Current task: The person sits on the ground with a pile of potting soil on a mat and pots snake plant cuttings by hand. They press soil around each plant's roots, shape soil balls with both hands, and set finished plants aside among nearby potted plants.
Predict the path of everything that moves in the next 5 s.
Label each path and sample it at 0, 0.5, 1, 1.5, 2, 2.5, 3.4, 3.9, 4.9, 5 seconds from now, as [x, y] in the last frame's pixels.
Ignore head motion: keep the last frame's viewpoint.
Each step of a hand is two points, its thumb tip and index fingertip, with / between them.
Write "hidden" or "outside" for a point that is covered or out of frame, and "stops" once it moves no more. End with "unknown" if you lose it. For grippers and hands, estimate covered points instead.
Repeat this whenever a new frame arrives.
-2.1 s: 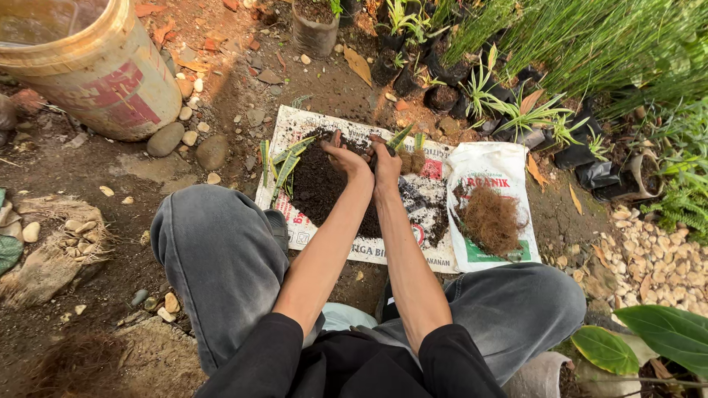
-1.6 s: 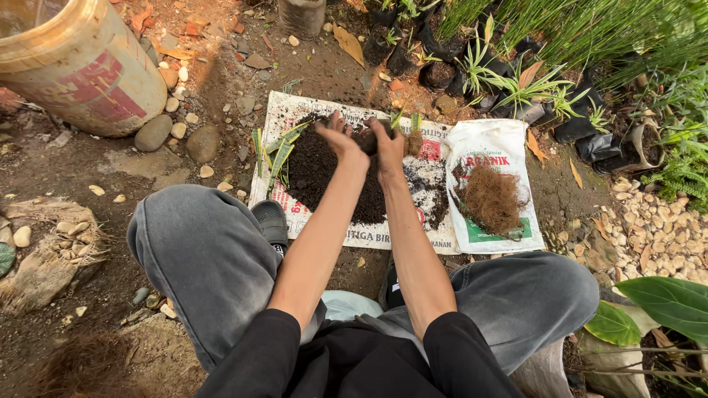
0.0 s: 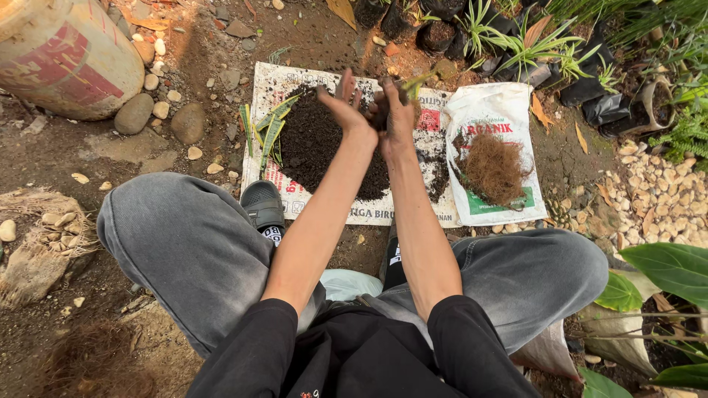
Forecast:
snake plant cutting with dark soil ball: [383, 112] [377, 113] [381, 111] [376, 101] [365, 114] [330, 118] [346, 118] [354, 119] [341, 117] [341, 117]
left hand: [318, 88]/[350, 69] [306, 80]/[342, 59] [312, 92]/[344, 70] [311, 72]/[334, 53] [359, 100]/[357, 98] [328, 107]/[328, 108] [344, 105]/[349, 106] [350, 109]/[359, 110] [352, 99]/[352, 114] [355, 100]/[354, 115]
right hand: [385, 83]/[380, 83] [370, 94]/[373, 74] [378, 87]/[376, 82] [367, 88]/[367, 85] [376, 95]/[361, 100] [365, 144]/[364, 143] [367, 122]/[369, 116] [368, 122]/[368, 111] [383, 112]/[381, 95] [382, 109]/[380, 95]

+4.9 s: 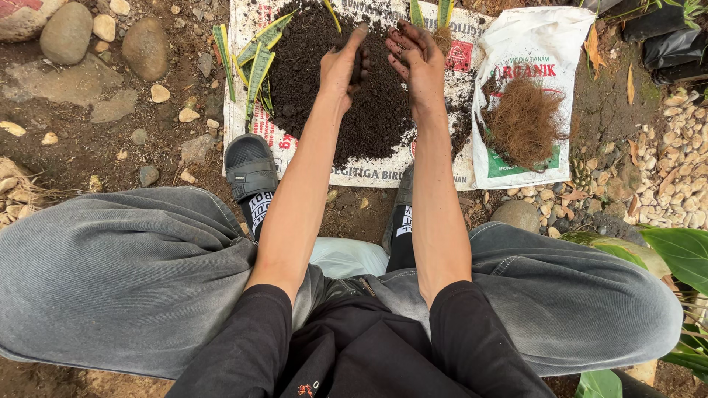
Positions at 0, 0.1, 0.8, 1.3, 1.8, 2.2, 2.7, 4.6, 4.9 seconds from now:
snake plant cutting with dark soil ball: [351, 55] [350, 55] [415, 58] [414, 69] [417, 60] [421, 61] [420, 64] [447, 38] [482, 40]
left hand: [367, 31]/[364, 51] [370, 33]/[366, 53] [414, 48]/[398, 33] [367, 34]/[368, 14] [425, 65]/[411, 50] [404, 61]/[405, 41] [412, 63]/[408, 52] [438, 13]/[453, 15] [497, 22]/[497, 30]
right hand: [405, 52]/[405, 25] [405, 48]/[404, 25] [434, 40]/[409, 31] [430, 32]/[426, 50] [439, 26]/[420, 39] [444, 29]/[425, 37] [439, 35]/[414, 32] [532, 28]/[530, 31] [527, 53]/[534, 46]

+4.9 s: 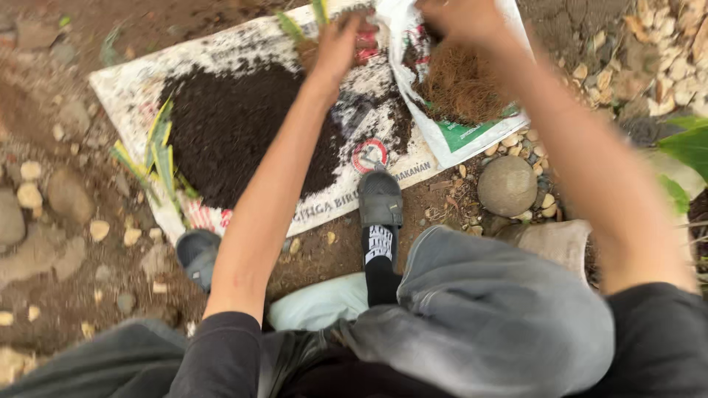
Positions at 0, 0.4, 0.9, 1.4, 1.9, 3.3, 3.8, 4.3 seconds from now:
snake plant cutting with dark soil ball: [352, 35] [370, 106] [369, 100] stops
left hand: [357, 9]/[370, 9] [381, 96]/[370, 90] [401, 122]/[393, 84] [413, 111]/[414, 105] [399, 118]/[414, 101] unknown
right hand: [410, 22]/[419, 5] [377, 114]/[374, 99] [517, 99]/[522, 91] [413, 150]/[419, 143] [415, 141]/[420, 139] unknown

